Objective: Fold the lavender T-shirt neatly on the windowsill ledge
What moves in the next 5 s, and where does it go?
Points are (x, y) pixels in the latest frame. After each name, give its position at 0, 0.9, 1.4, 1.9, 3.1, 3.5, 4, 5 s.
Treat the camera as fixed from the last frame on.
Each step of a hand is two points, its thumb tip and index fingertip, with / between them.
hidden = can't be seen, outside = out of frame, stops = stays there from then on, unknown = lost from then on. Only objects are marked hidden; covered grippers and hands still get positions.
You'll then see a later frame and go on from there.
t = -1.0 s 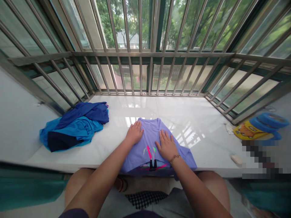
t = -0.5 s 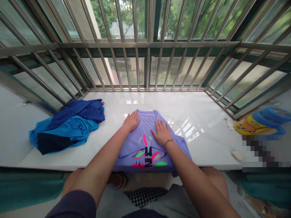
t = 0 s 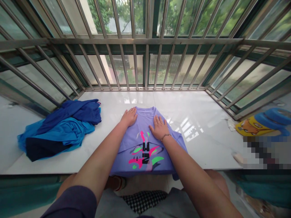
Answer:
left hand: (136, 115)/(137, 109) (139, 138)/(138, 127) (140, 137)/(138, 126) (140, 137)/(137, 126) (138, 136)/(137, 126) (120, 138)/(116, 130) (118, 138)/(114, 130) (132, 108)/(134, 110)
right hand: (149, 125)/(154, 117) (149, 124)/(153, 116) (148, 142)/(150, 139) (149, 140)/(150, 141) (141, 145)/(141, 135) (135, 148)/(136, 135) (135, 148)/(136, 135) (153, 109)/(153, 109)

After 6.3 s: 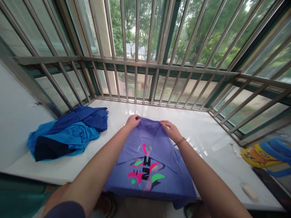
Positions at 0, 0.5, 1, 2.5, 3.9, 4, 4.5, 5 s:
lavender T-shirt: (148, 161) (148, 167) (147, 168) (148, 164) (148, 162) (148, 167) (147, 169) (149, 171)
left hand: (140, 120)/(141, 119) (129, 159)/(134, 158) (129, 168)/(134, 166) (143, 138)/(135, 129) (125, 128)/(126, 127) (122, 137)/(124, 136) (117, 167)/(121, 159) (116, 168)/(118, 157)
right hand: (161, 123)/(158, 124) (168, 173)/(163, 167) (166, 181)/(161, 174) (160, 141)/(165, 134) (172, 134)/(170, 134) (175, 144)/(172, 143) (176, 172)/(169, 168) (180, 173)/(174, 167)

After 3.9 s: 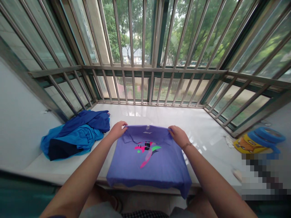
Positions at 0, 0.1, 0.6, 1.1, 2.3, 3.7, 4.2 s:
lavender T-shirt: (148, 156) (148, 160) (148, 163) stops
left hand: (127, 128)/(127, 127) (124, 136)/(125, 135) (121, 162)/(124, 156) (121, 164)/(122, 154) (119, 143)/(116, 140) (118, 146)/(116, 146) (117, 147)/(115, 146)
right hand: (169, 130)/(168, 130) (171, 139)/(169, 139) (174, 164)/(168, 160) (178, 164)/(172, 159) (182, 148)/(182, 150) (182, 148)/(182, 148) (179, 149)/(178, 146)

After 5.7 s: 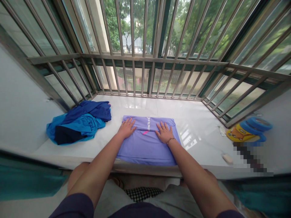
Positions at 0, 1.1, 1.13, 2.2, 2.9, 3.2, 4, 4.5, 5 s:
lavender T-shirt: (148, 140) (148, 140) (148, 140) (149, 132) (148, 135) (148, 126) (146, 133) (151, 141) (158, 147)
right hand: (155, 130)/(157, 124) (155, 130)/(157, 123) (155, 130)/(157, 123) (171, 115)/(170, 116) (173, 122)/(171, 122) (169, 111)/(168, 111) (174, 145)/(169, 143) (183, 159)/(177, 154) (188, 148)/(191, 153)

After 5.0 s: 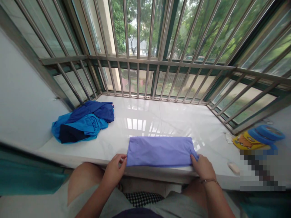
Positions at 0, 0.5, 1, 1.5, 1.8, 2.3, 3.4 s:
lavender T-shirt: (161, 151) (168, 154) (161, 152) (193, 137) (214, 139) stops
dark blue garment: (95, 111) (95, 111) (95, 111) (95, 111) (95, 111) (95, 111) (146, 141)
left hand: (126, 158)/(128, 158) (144, 171)/(146, 175) (137, 162)/(141, 168) (134, 165)/(138, 156) (136, 167)/(139, 153) (94, 121)/(92, 119) (148, 170)/(150, 160)
right hand: (191, 154)/(195, 159) (188, 145)/(189, 141) (143, 169)/(141, 156) (181, 143)/(175, 138) (196, 138)/(193, 135) (176, 154)/(175, 147) (164, 165)/(158, 158)

